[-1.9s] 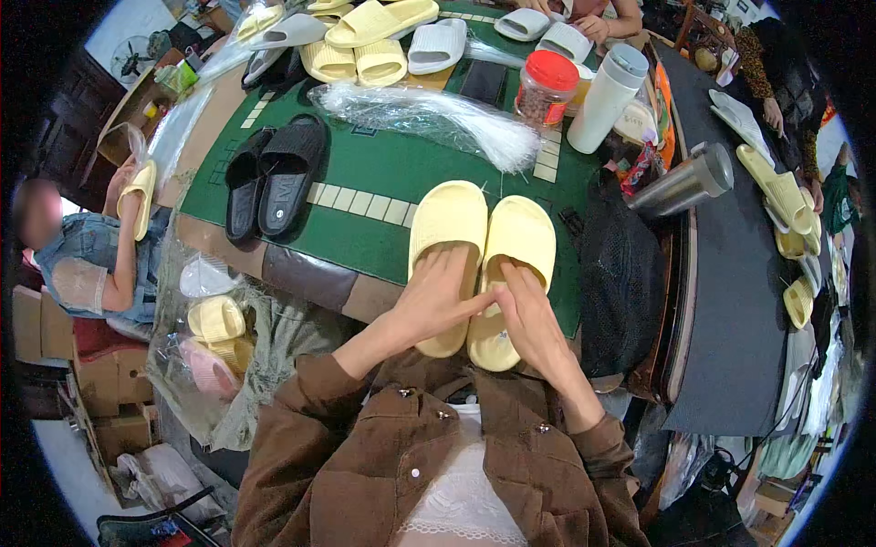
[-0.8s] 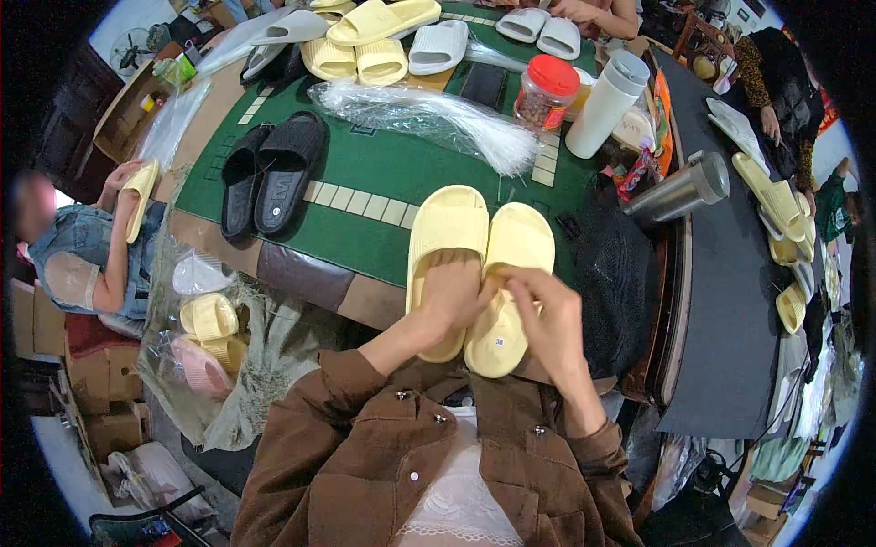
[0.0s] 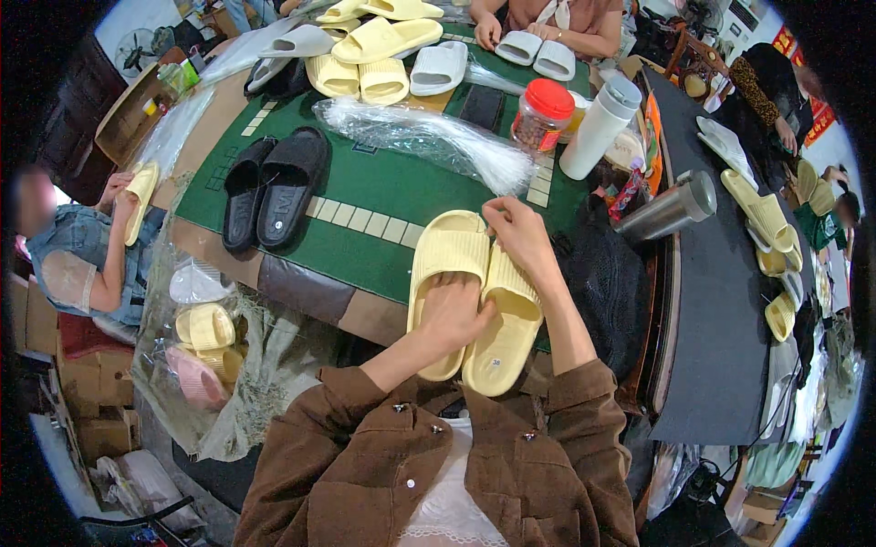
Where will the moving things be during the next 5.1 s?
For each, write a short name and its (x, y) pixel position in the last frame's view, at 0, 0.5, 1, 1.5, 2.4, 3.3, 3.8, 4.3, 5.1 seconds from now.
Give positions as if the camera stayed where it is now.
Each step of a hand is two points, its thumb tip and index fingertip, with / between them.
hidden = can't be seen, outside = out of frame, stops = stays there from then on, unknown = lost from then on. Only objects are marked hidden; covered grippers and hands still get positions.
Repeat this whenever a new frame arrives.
yellow slipper (left foot): (448, 287) (447, 285) (444, 308) stops
left hand: (489, 305)/(467, 284) (489, 317)/(473, 284) (488, 216)/(493, 203) (488, 218)/(484, 214) (484, 214)/(483, 211) (478, 210)/(479, 210) (484, 214)/(482, 211) (479, 211)/(477, 207) (485, 217)/(481, 212)

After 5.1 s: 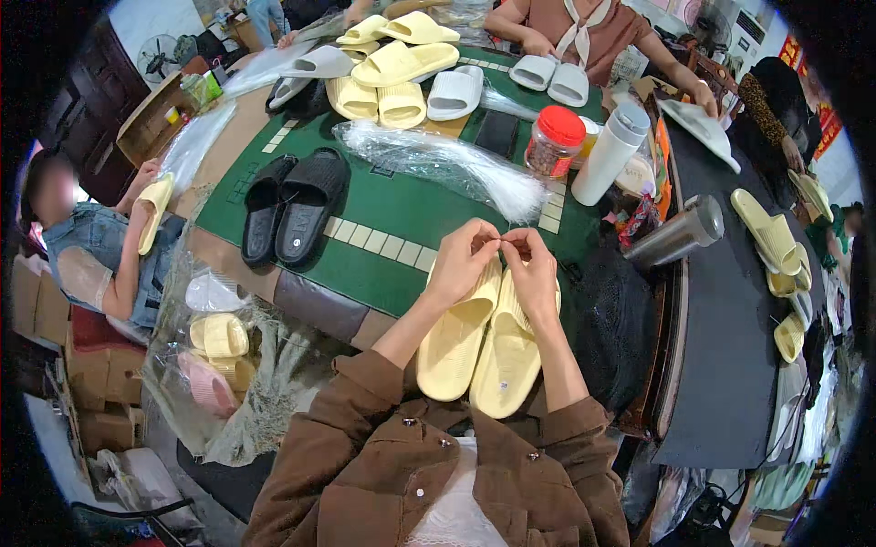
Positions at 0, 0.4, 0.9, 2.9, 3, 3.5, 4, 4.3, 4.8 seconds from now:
grey slipper (left foot): hidden hidden hidden (784, 399) (785, 395) (779, 392) (770, 378) (765, 382) (719, 377)
grey slipper (right foot): hidden hidden hidden (797, 411) (797, 411) (797, 411) (794, 404) (789, 397) (762, 351)
left hand: (497, 243)/(493, 237) (496, 243)/(494, 239) (494, 245)/(494, 236) (499, 254)/(499, 258) (496, 252)/(497, 257) stops
right hand: (505, 243)/(508, 239) (505, 244)/(507, 237) (519, 237)/(522, 236) (773, 407)/(777, 409) (773, 403)/(781, 409) (777, 392)/(781, 394) (775, 402)/(772, 398) (770, 410)/(767, 409) (739, 412)/(733, 407)

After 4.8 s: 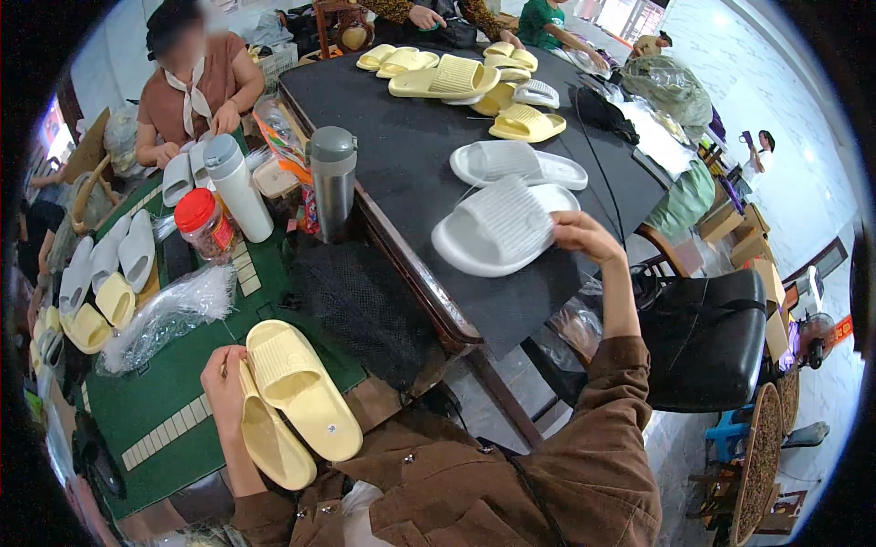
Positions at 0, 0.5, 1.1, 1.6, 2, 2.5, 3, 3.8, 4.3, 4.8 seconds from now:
yellow slipper (left foot): (272, 427) (271, 427) (246, 419) (247, 421) (247, 422) (228, 432) (161, 469) (116, 493) (115, 501) (115, 501)
yellow slipper (right foot): (302, 388) (301, 389) (301, 390) (299, 390) (300, 389) (274, 398) (194, 439) (126, 463) (121, 476) (121, 476)
grey slipper (left foot): (504, 226) (487, 244) (497, 242) (487, 245) (480, 266) (477, 267) (479, 268) (479, 272) (470, 292) (325, 356)
grey slipper (right foot): (517, 167) (503, 173) (501, 173) (480, 182) (468, 214) (469, 218) (470, 219) (474, 218) (465, 225) (277, 288)
left hand: (231, 351)/(239, 351) (224, 351)/(233, 351) (263, 439)/(258, 418) (312, 436)/(288, 401) (322, 418)/(295, 387) (291, 420)/(259, 394) (201, 461)/(180, 443) (129, 480)/(114, 472) (206, 435)/(193, 417) (240, 431)/(231, 413)
right hand: (554, 227)/(547, 229) (532, 251)/(524, 245) (517, 211)/(532, 158) (508, 203)/(488, 186) (508, 227)/(485, 201) (494, 237)/(479, 200) (494, 240)/(478, 203) (496, 241)/(483, 207) (508, 249)/(467, 219) (363, 308)/(316, 276)

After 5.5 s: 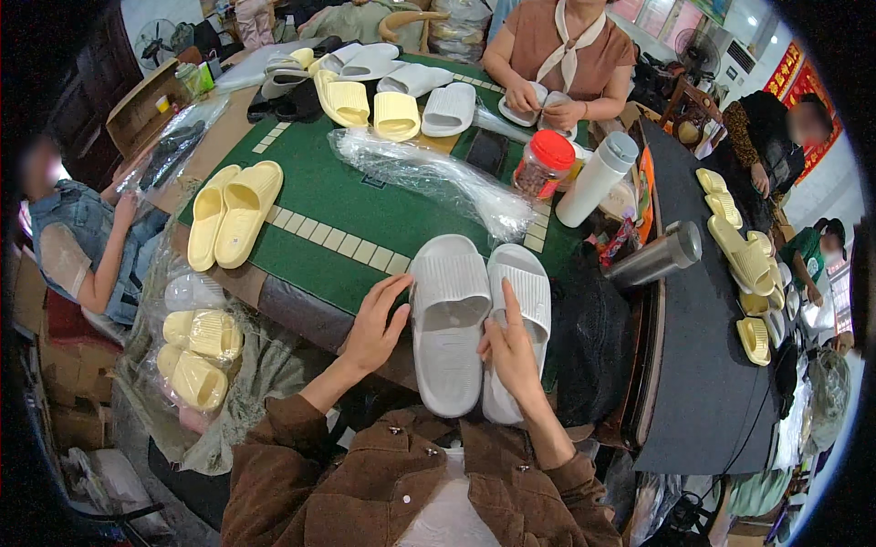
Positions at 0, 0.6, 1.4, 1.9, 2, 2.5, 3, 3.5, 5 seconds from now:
grey slipper (right foot): (517, 325) (515, 331) (504, 342) stops
thin clear plastic tie: hidden hidden (558, 346) (699, 366) (660, 328) (579, 283) (539, 267) (544, 269) (548, 274)
right hand: (485, 324)/(508, 281) (561, 332)/(559, 312) (596, 316)/(582, 302) (677, 295)/(689, 267) (626, 276)/(635, 253) (559, 283)/(550, 271) (519, 279)/(515, 259) (515, 277)/(505, 271) (515, 278)/(506, 274)

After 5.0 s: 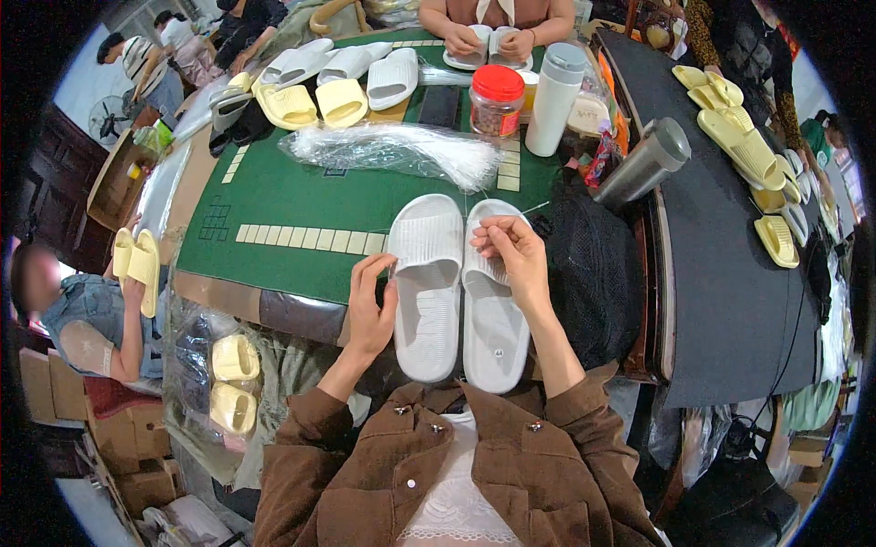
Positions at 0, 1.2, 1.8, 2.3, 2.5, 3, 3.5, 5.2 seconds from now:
thin clear plastic tie: (527, 212) (525, 217) (528, 219) (521, 225) (531, 222) (457, 344) (463, 370) hidden
left hand: (392, 284)/(390, 258) (465, 304)/(482, 281) (410, 274)/(424, 258) (340, 242)/(307, 208) (353, 243)/(333, 218) (412, 338)/(423, 332) (417, 342)/(420, 329) (475, 287)/(457, 282)
right hand: (493, 226)/(483, 224) (493, 230)/(482, 231) (499, 229)/(489, 233) (498, 233)/(486, 236) (504, 232)/(493, 234) (490, 312)/(479, 302) (514, 346)/(507, 342) (468, 283)/(479, 289)

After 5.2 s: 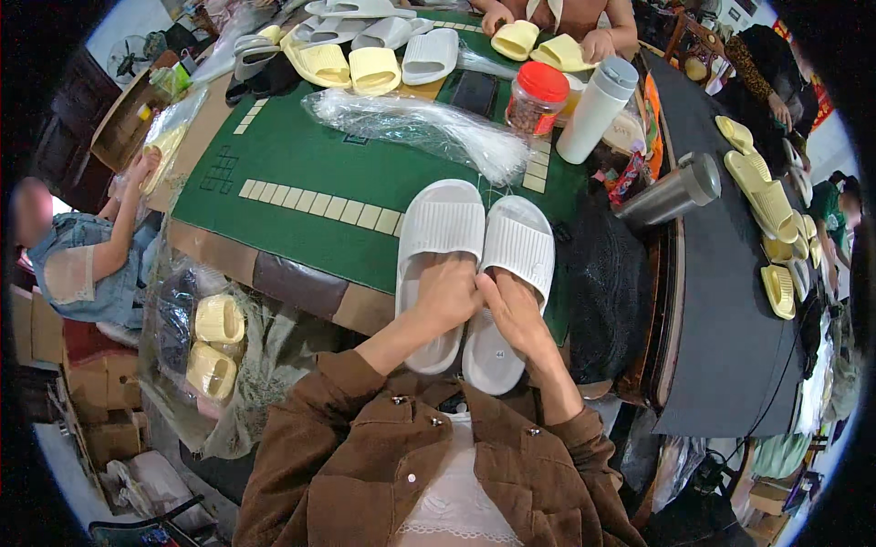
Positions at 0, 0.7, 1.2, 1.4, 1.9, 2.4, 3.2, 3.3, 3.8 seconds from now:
left hand: (484, 282)/(466, 274) (492, 283)/(467, 271) (492, 278)/(469, 267) (492, 277)/(469, 266) (494, 278)/(472, 262) (497, 278)/(471, 262) (498, 286)/(469, 261) (499, 286)/(470, 259) (469, 219)/(470, 204)
right hand: (480, 278)/(488, 284) (565, 237)/(560, 227) (535, 214)/(536, 204) (533, 208)/(531, 199) (519, 189)/(515, 187) (510, 174)/(505, 174) (472, 186)/(466, 188) (476, 184)/(468, 183) (502, 182)/(495, 173)

